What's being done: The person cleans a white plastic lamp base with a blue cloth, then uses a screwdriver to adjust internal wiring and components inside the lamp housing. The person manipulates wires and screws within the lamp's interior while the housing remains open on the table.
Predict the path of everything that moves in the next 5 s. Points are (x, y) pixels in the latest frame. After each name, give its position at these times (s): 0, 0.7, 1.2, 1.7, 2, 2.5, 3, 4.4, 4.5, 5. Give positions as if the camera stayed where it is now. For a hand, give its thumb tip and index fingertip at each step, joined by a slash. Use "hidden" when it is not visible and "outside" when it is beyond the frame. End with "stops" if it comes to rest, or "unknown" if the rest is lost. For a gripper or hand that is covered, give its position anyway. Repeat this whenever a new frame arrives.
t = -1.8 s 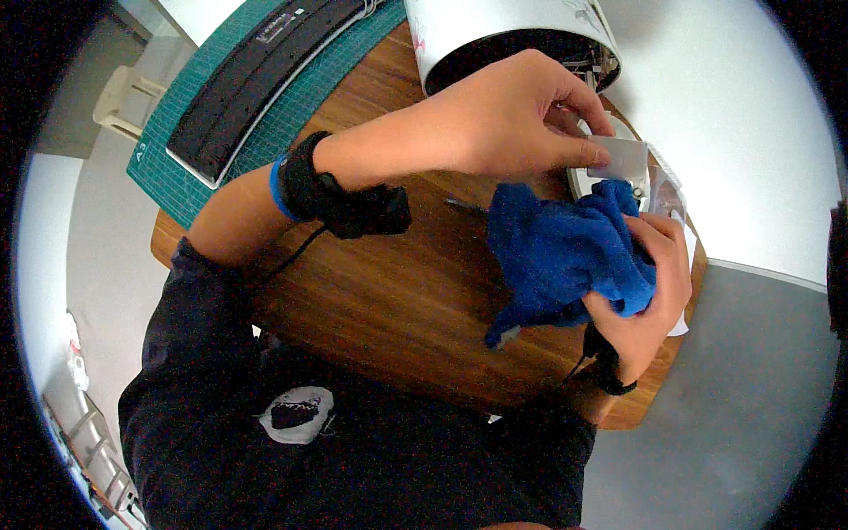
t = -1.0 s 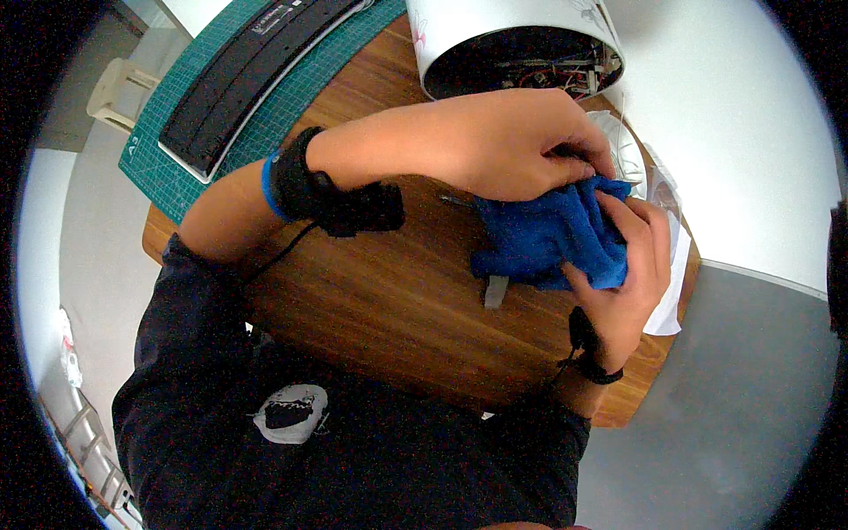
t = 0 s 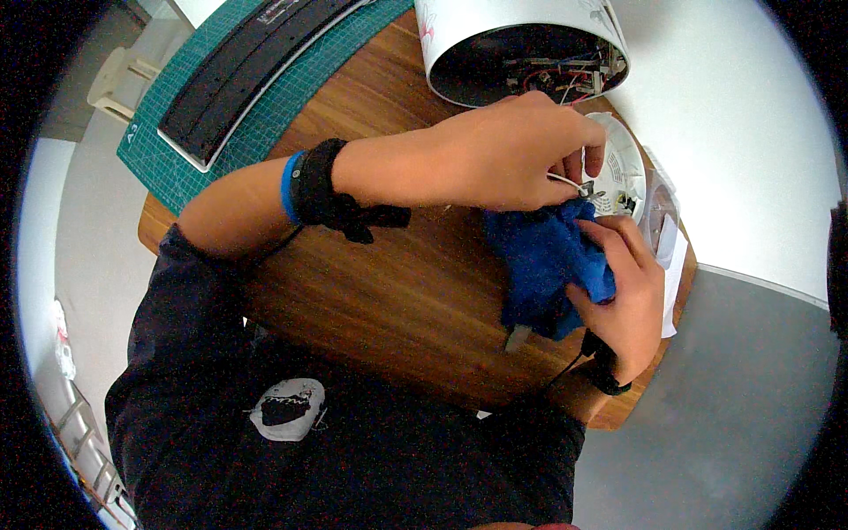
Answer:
blue cloth: (550, 265) (558, 248) (564, 237) (629, 234) (564, 249) (531, 278) (531, 278) (531, 278) (511, 264) (594, 244)
small metal plate with white wire: (588, 191) (615, 147) (613, 154) (575, 197) (580, 169) (615, 233) (680, 206) (637, 280) (637, 280) hidden
left hand: (570, 192)/(583, 169) (592, 140)/(614, 121) (595, 139)/(614, 122) (579, 176)/(606, 163) (589, 155)/(601, 131) (589, 212)/(606, 205) (562, 217)/(609, 199) (476, 159)/(481, 135) (466, 177)/(469, 158) (465, 207)/(468, 201)
right hand: (577, 284)/(586, 218) (594, 259)/(610, 200) (608, 262)/(609, 192) (643, 264)/(673, 205) (584, 284)/(592, 244) (578, 240)/(597, 203) (667, 219)/(671, 222) (553, 295)/(552, 236) (547, 294)/(536, 238) (633, 283)/(648, 238)

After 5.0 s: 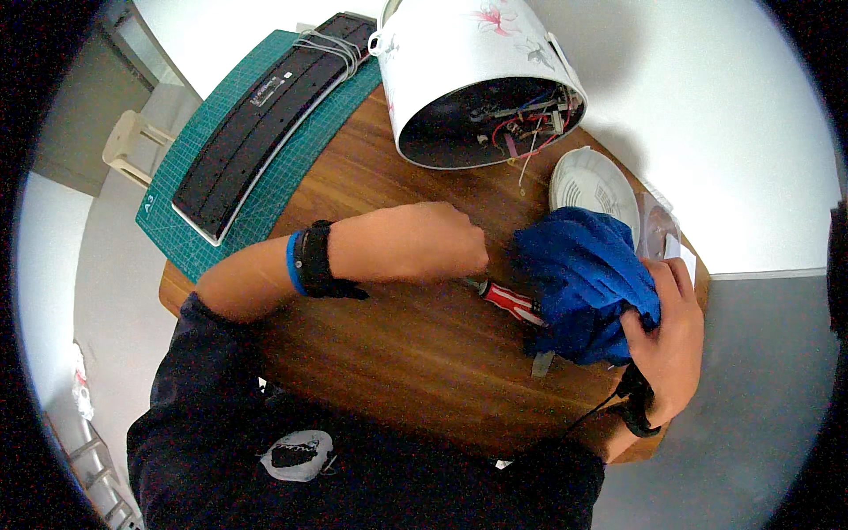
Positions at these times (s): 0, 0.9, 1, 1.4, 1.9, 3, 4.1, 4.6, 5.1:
blue cloth: (586, 284) (625, 335) stops
screwdriver with stars-and-stripes handle: (488, 290) (527, 260) (528, 256) (514, 252) (515, 257) (506, 226) (563, 208) (555, 142) (464, 42)
white floral appliance housing with internal wiring: (481, 82) (481, 82) (481, 82) (489, 73) (480, 73) (487, 105) (482, 112) (455, 69) (449, 62)
left hand: (459, 265)/(462, 259) (505, 206)/(522, 191) (513, 187)/(534, 169) (473, 80)/(531, 41) (404, 90)/(470, 41) (386, 72)/(402, 37) (481, 76)/(530, 15) (417, 6)/outside (394, 5)/outside
right hand: (634, 315)/(642, 266) (518, 283)/(531, 259) (519, 283)/(532, 257) (510, 282)/(521, 249) (511, 281)/(521, 260) (516, 238)/(509, 194) (551, 223)/(566, 191) (552, 159)/(578, 137) (486, 75)/(498, 41)

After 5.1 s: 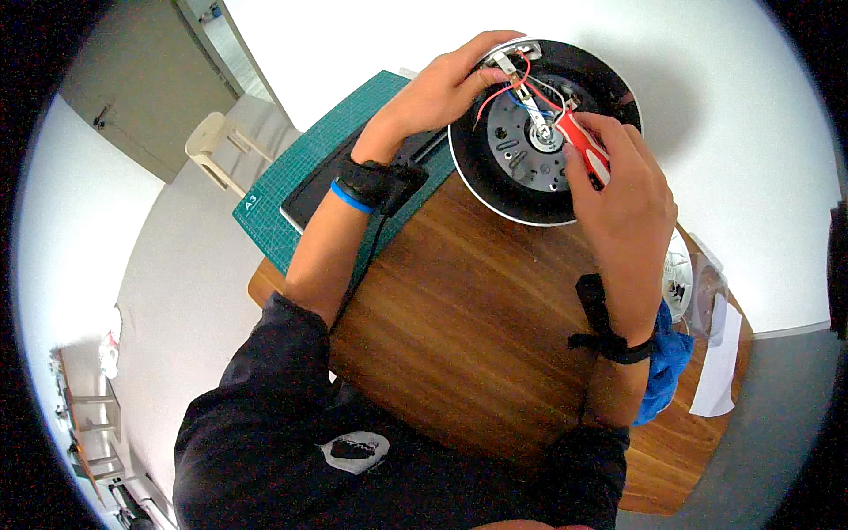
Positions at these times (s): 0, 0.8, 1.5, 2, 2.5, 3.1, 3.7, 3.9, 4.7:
screwdriver with stars-and-stripes handle: (564, 121) (577, 121) (583, 123) (584, 125) (578, 122) (593, 127) (591, 122) stops
white floral appliance housing with internal wiring: (545, 131) (548, 141) (555, 146) stops
left hand: (503, 75)/(521, 37) (505, 83)/(528, 44) (512, 84)/(539, 50) (514, 83)/(537, 51) (509, 80)/(534, 50) (514, 86)/(543, 54) (512, 84)/(538, 52) stops
right hand: (579, 149)/(588, 121) (587, 151)/(597, 126) (598, 160)/(604, 124) (596, 160)/(603, 130) (586, 153)/(597, 127) (608, 155)/(628, 149) (606, 153)/(619, 125) (606, 155)/(619, 132) (605, 155)/(619, 125)

